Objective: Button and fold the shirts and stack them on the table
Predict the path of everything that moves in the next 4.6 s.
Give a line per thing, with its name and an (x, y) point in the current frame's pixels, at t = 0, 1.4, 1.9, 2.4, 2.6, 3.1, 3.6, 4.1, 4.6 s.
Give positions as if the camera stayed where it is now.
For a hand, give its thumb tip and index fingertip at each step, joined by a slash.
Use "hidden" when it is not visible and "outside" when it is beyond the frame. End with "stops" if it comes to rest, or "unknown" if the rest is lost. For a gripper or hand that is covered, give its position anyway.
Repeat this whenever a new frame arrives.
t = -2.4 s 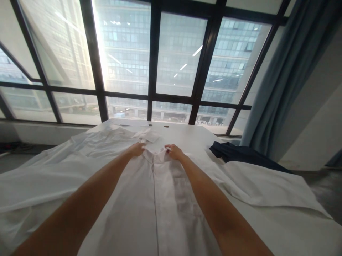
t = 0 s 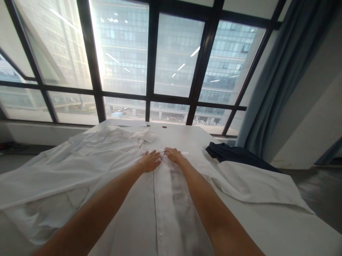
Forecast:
white button-up shirt: (156, 206) (149, 216) (149, 216) (149, 216) (149, 215) (148, 232) (149, 227) (151, 239) (153, 250)
crumpled white shirt: (80, 158) hidden (82, 154) (64, 169) stops

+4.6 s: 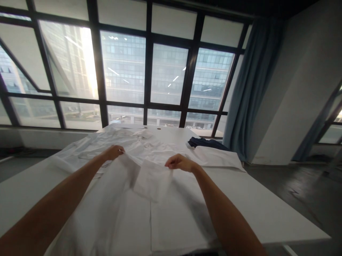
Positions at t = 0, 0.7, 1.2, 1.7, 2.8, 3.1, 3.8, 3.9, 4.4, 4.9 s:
white button-up shirt: (149, 188) (149, 189) (152, 179) (153, 177) (152, 176) (152, 178) (151, 173) (151, 173) (151, 173) (154, 182)
right hand: (168, 169)/(166, 169) (182, 178)/(180, 176) (178, 172)/(181, 176) (186, 178)/(184, 180) (167, 195)/(161, 173) (179, 184)/(178, 179) (149, 184)/(146, 167) (149, 193)/(144, 173) (155, 177)/(151, 167) (206, 151)/(211, 152)

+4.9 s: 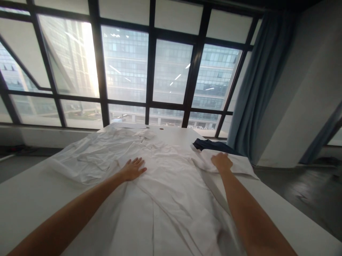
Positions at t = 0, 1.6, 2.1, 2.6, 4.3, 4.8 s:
white button-up shirt: (158, 188) (156, 193) (152, 198) (145, 208) (167, 184) (175, 182)
left hand: (145, 169)/(145, 162) (142, 163)/(142, 167) (142, 163)/(142, 167) unknown
right hand: (215, 155)/(220, 156) (181, 166)/(184, 164) unknown

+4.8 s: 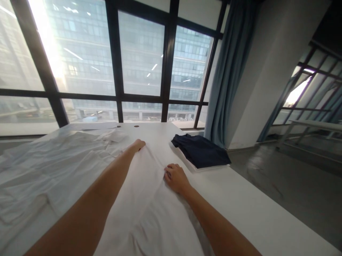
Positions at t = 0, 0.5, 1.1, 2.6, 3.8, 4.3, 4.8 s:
white button-up shirt: (147, 203) (150, 197) (149, 200) (149, 200) (114, 219) (116, 230) (128, 224)
left hand: (149, 143)/(147, 141) (149, 146)/(149, 143) (157, 154)/(155, 148) (98, 231)/(111, 201) (9, 255)/outside outside/(62, 226) (98, 251)/(109, 234)
right hand: (166, 174)/(164, 172) (167, 173)/(165, 171) (157, 181)/(158, 169) (115, 197)/(120, 179) (174, 187)/(182, 191) unknown

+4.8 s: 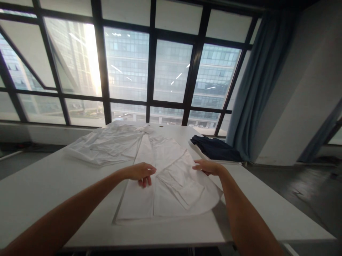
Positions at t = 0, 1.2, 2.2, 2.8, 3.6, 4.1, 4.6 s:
white button-up shirt: (163, 174) (154, 177) (156, 179) (155, 170) (158, 170) stops
left hand: (155, 172)/(155, 173) (150, 179)/(154, 170) (155, 181)/(161, 176) (152, 145)/(150, 142) (155, 152)/(153, 147) (157, 156)/(156, 151) (156, 171)/(155, 164)
right hand: (191, 168)/(191, 164) (152, 179)/(152, 179) (163, 158)/(162, 152) (156, 143)/(159, 141) (156, 149)/(160, 145) (159, 152)/(163, 149) (160, 166)/(163, 160)

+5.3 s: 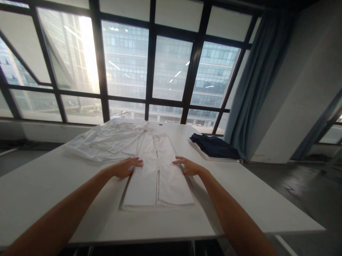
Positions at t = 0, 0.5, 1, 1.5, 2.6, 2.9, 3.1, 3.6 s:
white button-up shirt: (158, 168) (160, 149) (157, 166) stops
left hand: (134, 171)/(143, 167) (140, 148)/(143, 156) (144, 145)/(138, 152) (140, 148)/(135, 151) (156, 179)/(160, 171) (161, 169)/(163, 163) (158, 172)/(158, 164) (154, 153)/(154, 149)
right hand: (182, 174)/(172, 164) (185, 152)/(181, 155) (168, 150)/(174, 155) (171, 147)/(173, 147) (181, 181)/(188, 182) (161, 165)/(160, 158) (160, 168)/(161, 161) (160, 152)/(162, 146)

